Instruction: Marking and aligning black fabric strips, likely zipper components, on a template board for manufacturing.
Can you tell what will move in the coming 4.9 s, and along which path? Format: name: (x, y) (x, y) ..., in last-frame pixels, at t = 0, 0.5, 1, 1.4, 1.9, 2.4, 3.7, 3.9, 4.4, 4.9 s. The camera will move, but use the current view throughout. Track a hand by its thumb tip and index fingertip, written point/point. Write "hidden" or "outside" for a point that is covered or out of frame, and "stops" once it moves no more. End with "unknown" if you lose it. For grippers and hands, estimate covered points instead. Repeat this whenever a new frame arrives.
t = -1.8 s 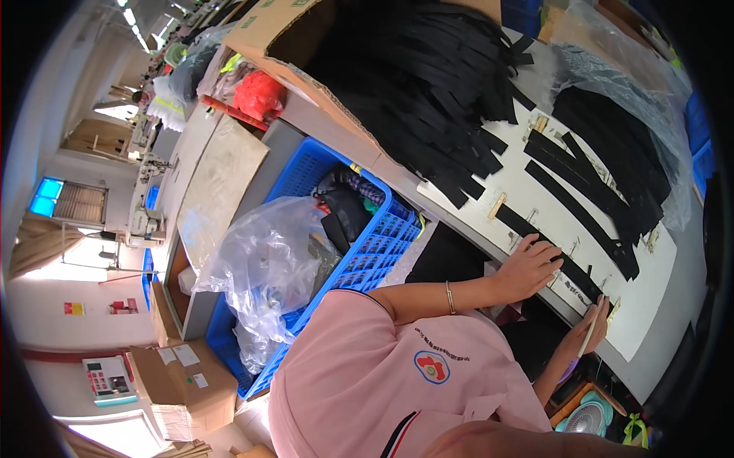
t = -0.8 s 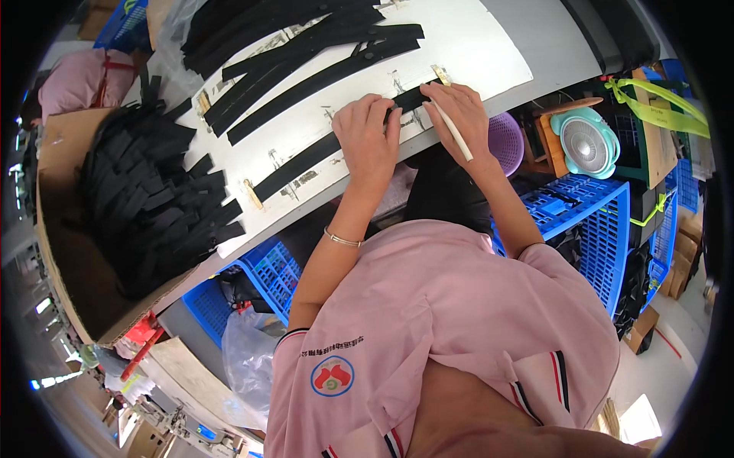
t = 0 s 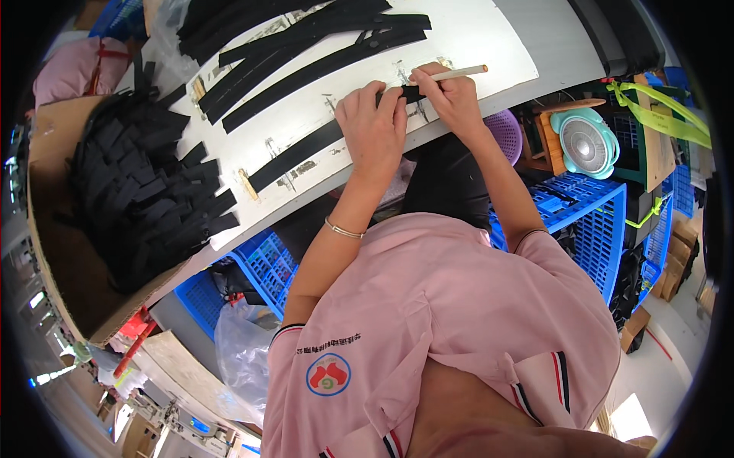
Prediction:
white marking pencil: (453, 74) (453, 73) (463, 72) (477, 70) (469, 69) (465, 75) (463, 114) (469, 114) (320, 122) (326, 129)
black zipper strip: (341, 129) (338, 131) (342, 127) (331, 75) (323, 73) stops
black zipper strip: hidden hidden hidden hidden (161, 182) (212, 172) (338, 130) (332, 136) (326, 138) (311, 145)
left hand: (401, 104)/(398, 93) (401, 104)/(398, 93) (404, 112)/(398, 90) (389, 82)/(371, 57) (230, 176)/(218, 149) (272, 138)/(272, 134) (294, 176)/(270, 161) (297, 177)/(274, 161) (311, 177)/(279, 160) (321, 180)/(284, 160)
right hand: (414, 75)/(412, 76) (421, 78)/(418, 88) (431, 76)/(428, 87) (450, 66)/(438, 75) (438, 65)/(429, 74) (430, 66)/(420, 65) (451, 94)/(445, 74) (446, 90)/(442, 70) (291, 139)/(289, 141) (297, 144)/(298, 142)

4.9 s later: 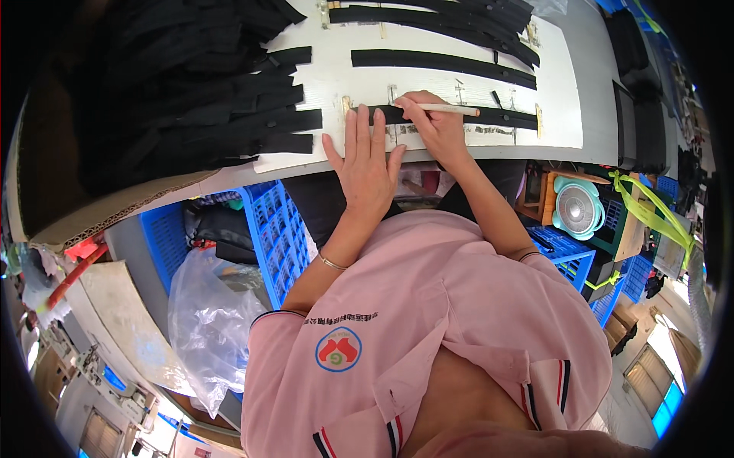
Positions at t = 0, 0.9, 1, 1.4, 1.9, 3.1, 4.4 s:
white marking pencil: (437, 108) (510, 109) (502, 109) (490, 108) (487, 107) (530, 111) (547, 117)
black zipper strip: (453, 114) (452, 114) (451, 114) (459, 115) (455, 113) (449, 111) (444, 55)
left hand: (400, 148)/(378, 113) (396, 149)/(372, 115) (393, 148)/(371, 113) (446, 130)/(446, 113) (441, 121)/(441, 113) (494, 122)/(496, 115) (459, 64)/(458, 41)
right hand: (403, 104)/(399, 104) (481, 97)/(468, 103) (478, 97)/(467, 102) (466, 97)/(458, 100) (460, 104)/(455, 109) (512, 100)/(503, 104) (528, 105)/(517, 108)

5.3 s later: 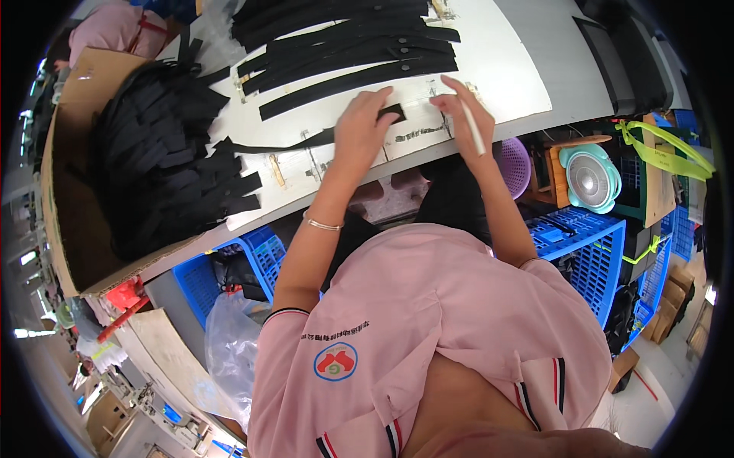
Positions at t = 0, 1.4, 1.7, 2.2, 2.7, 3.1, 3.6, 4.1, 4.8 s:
white marking pencil: (471, 125) (412, 124) (352, 125) (350, 127) (350, 131) (420, 105) (416, 108) (412, 108) (479, 89)
black zipper strip: (319, 139) (367, 132) (366, 132) (366, 132) (366, 131) (366, 132) (368, 132) stops
left hand: (394, 118)/(389, 93) (333, 172)/(311, 153) (336, 170)/(313, 153) unknown
right hand: (444, 96)/(442, 82) (373, 120)/(364, 108) (322, 135)/(319, 134) (322, 136)/(320, 136) (324, 147)/(328, 149) (389, 104)/(387, 110) (386, 108)/(385, 112) (383, 115)/(387, 123) (447, 87)/(441, 96)

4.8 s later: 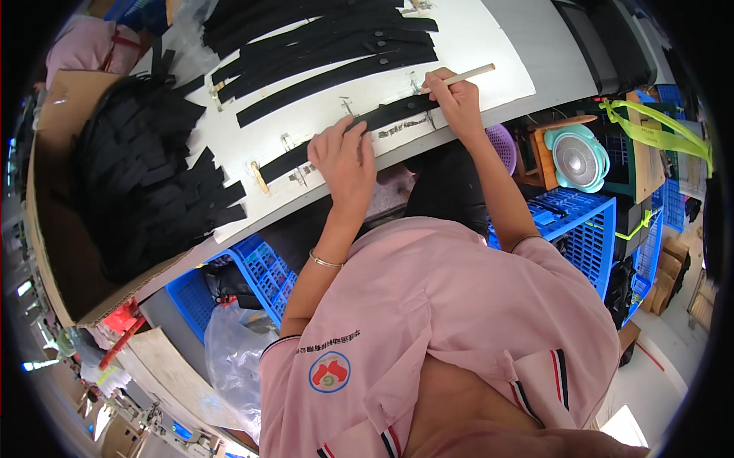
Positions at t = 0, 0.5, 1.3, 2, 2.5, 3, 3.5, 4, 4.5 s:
white marking pencil: (460, 78) (449, 80) (492, 77) (493, 89) (494, 95) (470, 90) (462, 96) (368, 73) (418, 430)
black zipper strip: (354, 126) (354, 128) (352, 122) (350, 125) (350, 125) (350, 125) (350, 125) (333, 80) (335, 80)
left hand: (364, 138)/(361, 128) (414, 111)/(410, 103) (414, 110)/(408, 100) (282, 148)/(258, 138) (288, 150)/(259, 142) (293, 190)/(257, 176) (285, 198)/(254, 183) (230, 188)/(223, 182) (247, 182)/(238, 176)
right hand: (428, 78)/(422, 87) (422, 80)/(421, 88) (454, 72)/(444, 78) (485, 75)/(484, 57) (489, 81)/(488, 65) (458, 82)/(468, 62) (445, 85)/(456, 58) (345, 78)/(344, 43) (402, 423)/(393, 408)

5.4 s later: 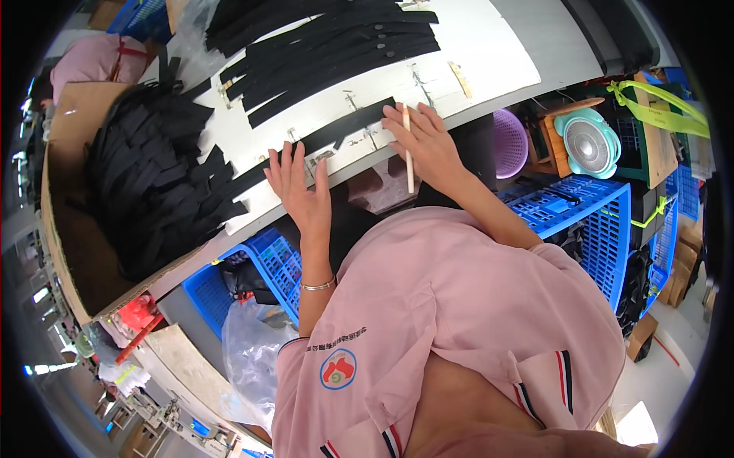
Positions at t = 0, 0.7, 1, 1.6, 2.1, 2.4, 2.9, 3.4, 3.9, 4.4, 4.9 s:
white marking pencil: (408, 150) (471, 117) (397, 101) (339, 120) (336, 125) (337, 125) (401, 87) (398, 91) (400, 93) (463, 68) (450, 71)
black zipper strip: (305, 145) (357, 122) (356, 124) (355, 125) (355, 124) (356, 122) stops
left hand: (322, 163)/(303, 145) (319, 176)/(293, 159) (321, 173)/(294, 157) (324, 172)/(301, 154) (323, 173)/(302, 154) (324, 174)/(302, 155) (325, 173)/(303, 154) (361, 131)/(357, 124) (360, 133)/(356, 126) (369, 128)/(368, 119) (418, 103)/(414, 95)
right hand: (396, 143)/(388, 123) (457, 102)/(455, 80) (361, 104)/(350, 100) (311, 134)/(310, 134) (310, 142)/(315, 145) (313, 143)/(316, 147) (370, 93)/(370, 101) (367, 99)/(370, 108) (371, 104)/(374, 115) (433, 69)/(427, 78) (425, 70)/(422, 79)

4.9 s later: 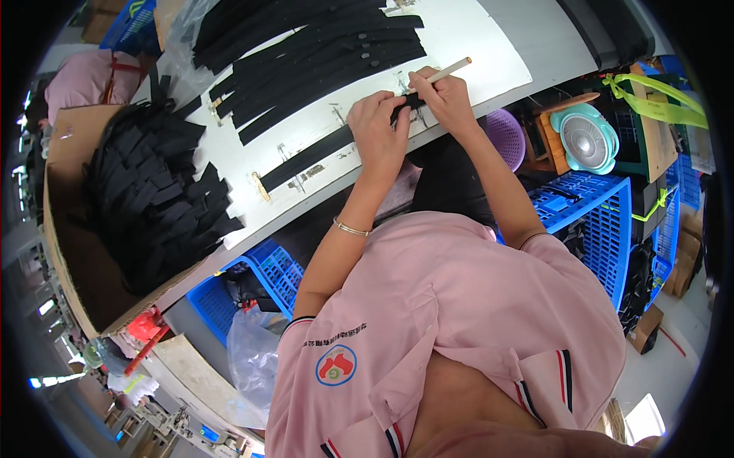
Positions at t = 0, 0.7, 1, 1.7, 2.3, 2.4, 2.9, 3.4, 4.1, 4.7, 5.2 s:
white marking pencil: (438, 76) (441, 79) (462, 78) (462, 75) (457, 77) (444, 103) (463, 126) (465, 122) (328, 135) (329, 138) (381, 103)
black zipper strip: (349, 134) (349, 134) (349, 133) (323, 76) stops
black zipper strip: hidden hidden hidden hidden (227, 177) (286, 152) (350, 129) stops
left hand: (407, 111)/(402, 103) (409, 111)/(403, 102) (407, 135)/(393, 109) (256, 167)/(255, 143) (288, 151)/(285, 149) (355, 134)/(348, 126) (353, 163)/(322, 139) (327, 188)/(292, 172) stops
right hand: (412, 76)/(411, 85) (415, 85)/(419, 96) (435, 77)/(431, 92) (434, 71)/(427, 80) (423, 71)/(415, 73) (414, 86)/(408, 72) (447, 113)/(444, 91) (452, 103)/(447, 85) (301, 150)/(301, 151) (305, 153)/(307, 159) (342, 112)/(339, 125)

